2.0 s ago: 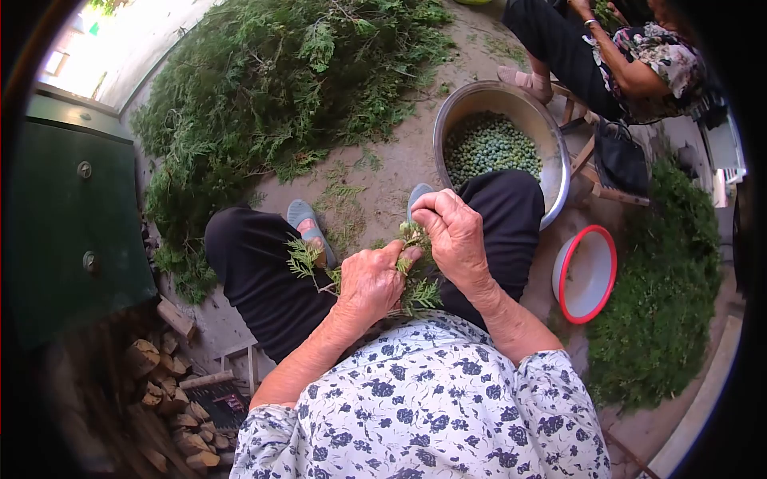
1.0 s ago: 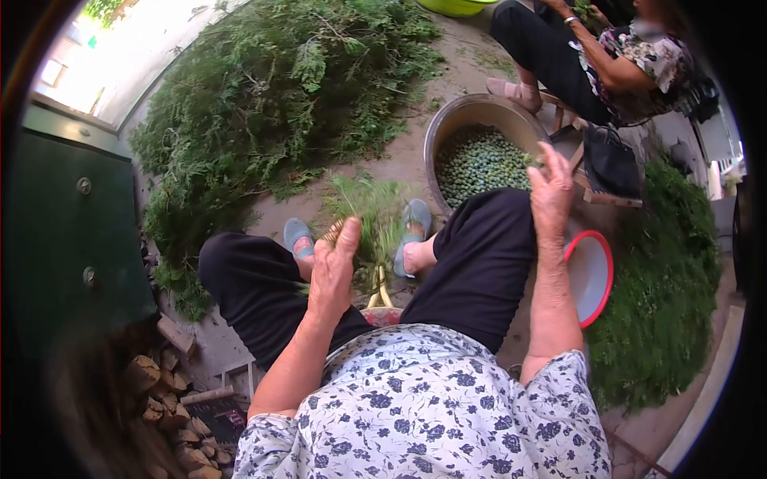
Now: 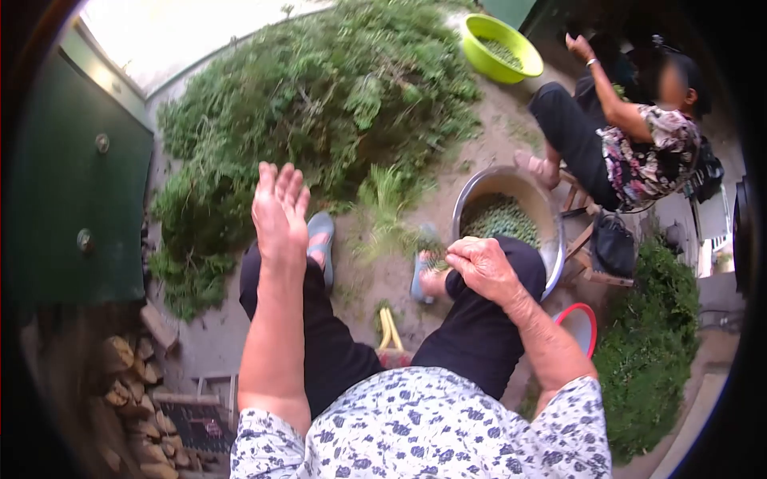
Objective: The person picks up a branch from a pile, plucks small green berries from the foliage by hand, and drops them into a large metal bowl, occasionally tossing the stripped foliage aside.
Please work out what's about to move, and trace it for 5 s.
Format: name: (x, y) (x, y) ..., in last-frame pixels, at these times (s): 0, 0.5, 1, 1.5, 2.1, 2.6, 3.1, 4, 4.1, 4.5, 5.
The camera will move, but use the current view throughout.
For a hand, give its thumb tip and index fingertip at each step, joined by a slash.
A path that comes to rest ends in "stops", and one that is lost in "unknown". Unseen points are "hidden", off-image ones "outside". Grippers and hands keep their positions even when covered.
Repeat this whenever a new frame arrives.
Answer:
leafy cypress branch with berries: hidden hidden hidden hidden hidden hidden (345, 175) (376, 164) (371, 144) (321, 118) (331, 97)
left hand: (264, 166)/(279, 168) (247, 131)/(259, 131) (223, 132)/(233, 134) (225, 133)/(235, 132) (254, 125)/(261, 125) (238, 122)/(245, 121) (230, 132)/(238, 126) (283, 121)/(286, 122) (303, 117)/(304, 124) (317, 100)/(316, 105) (294, 101)/(303, 94)
right hand: (449, 262)/(451, 261) outside (390, 200)/(390, 201) (365, 165)/(367, 164) (353, 118)/(351, 121) (351, 73)/(346, 75) (335, 160)/(352, 155) (378, 178)/(384, 185) (376, 167)/(381, 173) (350, 157)/(347, 150) (381, 136)/(379, 125)

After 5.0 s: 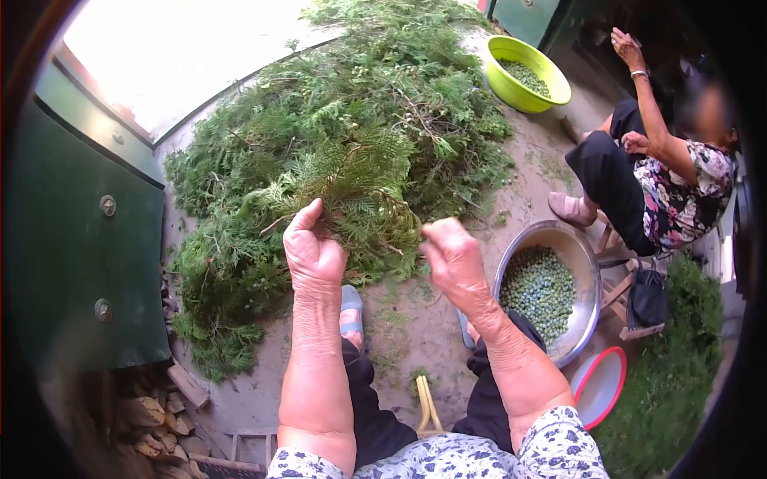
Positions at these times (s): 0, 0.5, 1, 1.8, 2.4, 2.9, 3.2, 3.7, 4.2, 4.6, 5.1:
leafy cypress branch with berries: (360, 198) (384, 202) (363, 195) (396, 191) (442, 190) (430, 227) (409, 215) (415, 220) (429, 233) (423, 231) (421, 233)
left hand: (313, 202)/(323, 189) (353, 202)/(358, 193) (340, 197)/(329, 178) (376, 208)/(380, 175) (419, 238)/(444, 196) (446, 250)/(438, 227) (433, 234)/(431, 217) (443, 239)/(438, 219) (456, 251)/(450, 230) (449, 246)/(442, 223) (449, 251)/(441, 232)
right hand: (425, 249)/(423, 236) (433, 231)/(436, 220) (476, 201)/(476, 198) (454, 215)/(455, 214) (467, 204)/(466, 188) (448, 233)/(442, 225) (479, 195)/(494, 170) (458, 213)/(464, 199) (510, 184)/(499, 188) (510, 182)/(502, 178) (464, 219)/(457, 202)

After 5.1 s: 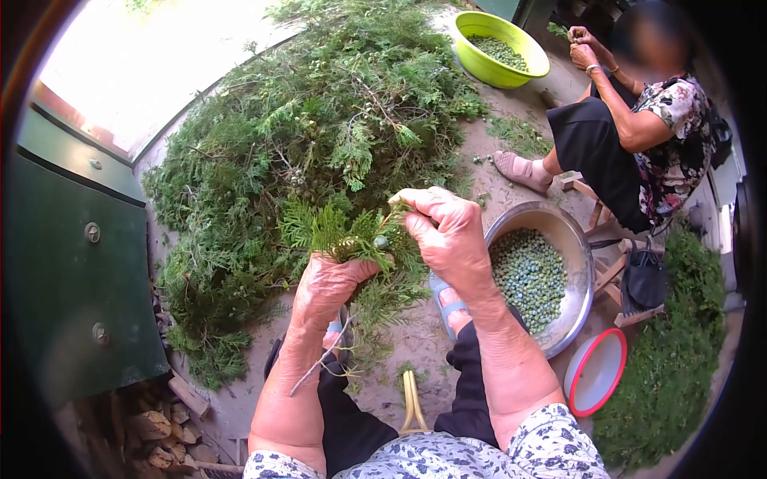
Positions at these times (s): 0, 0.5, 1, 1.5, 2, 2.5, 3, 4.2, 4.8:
handful of green berries: hidden hidden (412, 230) (407, 226) (453, 203) (439, 208) (431, 219) (457, 223) (485, 199)
left hand: (388, 259)/(381, 237) (377, 246)/(368, 226) (382, 243)/(375, 228) (380, 245)/(376, 231) (374, 246)/(365, 236) (386, 259)/(376, 245) (376, 265)/(379, 252) (406, 276)/(403, 252) (372, 254)/(370, 231)
right hand: (401, 224)/(390, 204) (433, 176)/(428, 174) (381, 239)/(378, 214) (382, 228)/(379, 221) (451, 177)/(436, 172) (398, 215)/(406, 184) (392, 225)/(400, 197) (447, 193)/(424, 182) (496, 161)/(484, 164)

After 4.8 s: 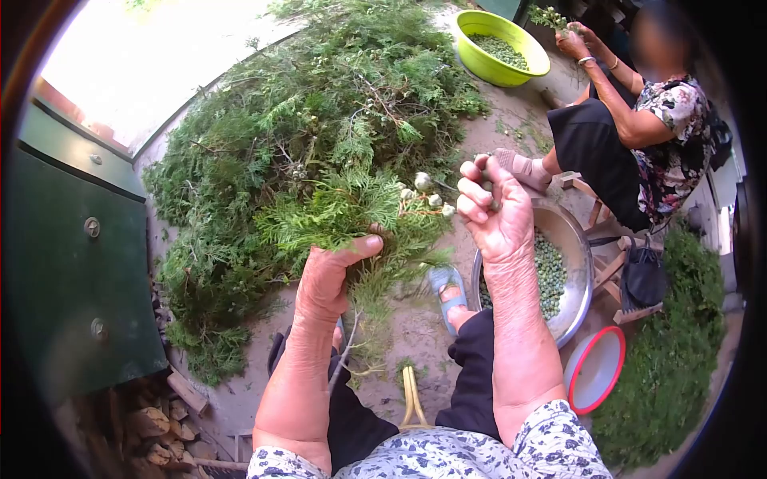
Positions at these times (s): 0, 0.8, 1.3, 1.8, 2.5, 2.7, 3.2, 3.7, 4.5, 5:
leafy cypress branch with berries: (354, 225) (347, 229) (336, 225) (341, 231) (343, 240) (343, 238) (346, 245) (340, 243) (336, 236) (323, 231)
handful of green berries: (488, 192) (468, 199) (456, 205) (447, 209) (435, 214) hidden hidden hidden hidden (438, 223)
left hand: (376, 245)/(374, 222) (372, 245)/(364, 214) (358, 240)/(350, 219) (369, 248)/(365, 230) (359, 265)/(352, 242) (358, 265)/(352, 242) (367, 276)/(356, 246) (356, 269)/(348, 246) (351, 262)/(341, 242) (341, 252)/(326, 235)
right hand: (499, 154)/(486, 157) (423, 182)/(416, 197) (456, 168)/(444, 180) (424, 182)/(415, 196) (441, 178)/(422, 190) (426, 182)/(399, 201) (420, 194)/(393, 200) (403, 220)/(375, 206) (417, 190)/(393, 196) (437, 181)/(413, 189)

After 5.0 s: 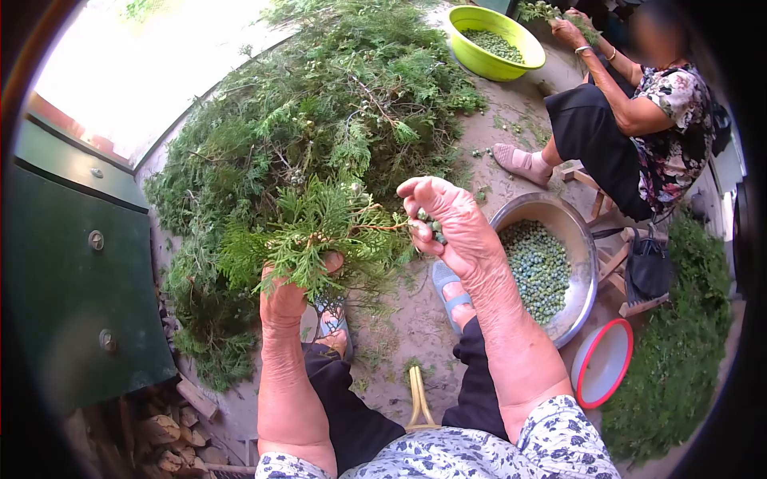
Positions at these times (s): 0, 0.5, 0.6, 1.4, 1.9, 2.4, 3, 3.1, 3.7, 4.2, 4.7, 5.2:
leafy cypress branch with berries: (318, 237) (320, 241) (320, 242) (302, 237) (293, 262) (312, 262) (322, 243) (327, 236) (362, 234) (350, 242) (361, 254) (361, 263)
handful of green berries: (431, 225) (416, 243) (417, 246) hidden hidden hidden hidden hidden hidden hidden hidden hidden
left hand: (336, 258)/(322, 241) (334, 260)/(323, 241) (335, 261)/(325, 242) (261, 229)/(284, 225) (246, 239)/(277, 258) (291, 257)/(328, 228) (308, 237)/(342, 216) (327, 245)/(338, 217) (334, 246)/(343, 207) (352, 233)/(349, 215) (375, 242)/(368, 228) (370, 251)/(367, 237)
right hand: (427, 183)/(405, 192) (395, 197)/(384, 218) (397, 197)/(382, 220) (556, 211)/(556, 205) (585, 232)/(584, 225) (345, 261)/(331, 233) (391, 220)/(375, 211) (393, 220)/(378, 212) (388, 232)/(384, 218) (399, 218)/(398, 203) (380, 238)/(380, 218) (389, 230)/(383, 228)

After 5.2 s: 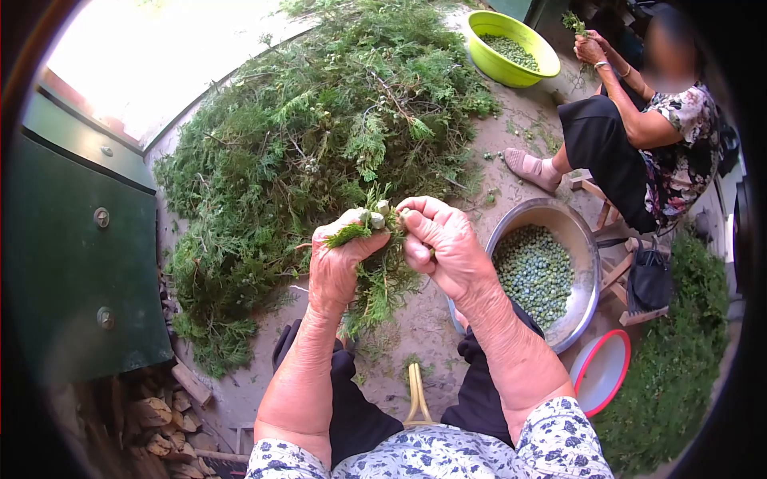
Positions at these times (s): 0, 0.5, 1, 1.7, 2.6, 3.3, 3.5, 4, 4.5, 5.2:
leafy cypress branch with berries: (378, 245) (379, 250) (376, 245) (377, 248) (330, 235) (321, 241) (319, 245) (328, 236) (377, 183) (345, 218)
left hand: (388, 234)/(385, 221) (395, 243)/(393, 230) (388, 234)/(389, 224) (400, 250)/(393, 237) (289, 208)/(307, 203) (281, 211)/(290, 209) (282, 212)/(300, 212) (308, 206)/(327, 182) (360, 236)/(347, 208) (343, 231)/(345, 214)
right hand: (408, 215)/(402, 212) (400, 220)/(392, 210) (413, 208)/(406, 197) (418, 204)/(410, 203) (541, 192)/(539, 184) (523, 217)/(532, 184) (357, 290)/(376, 191) (380, 254)/(365, 225) (415, 215)/(407, 189) (388, 239)/(392, 221)

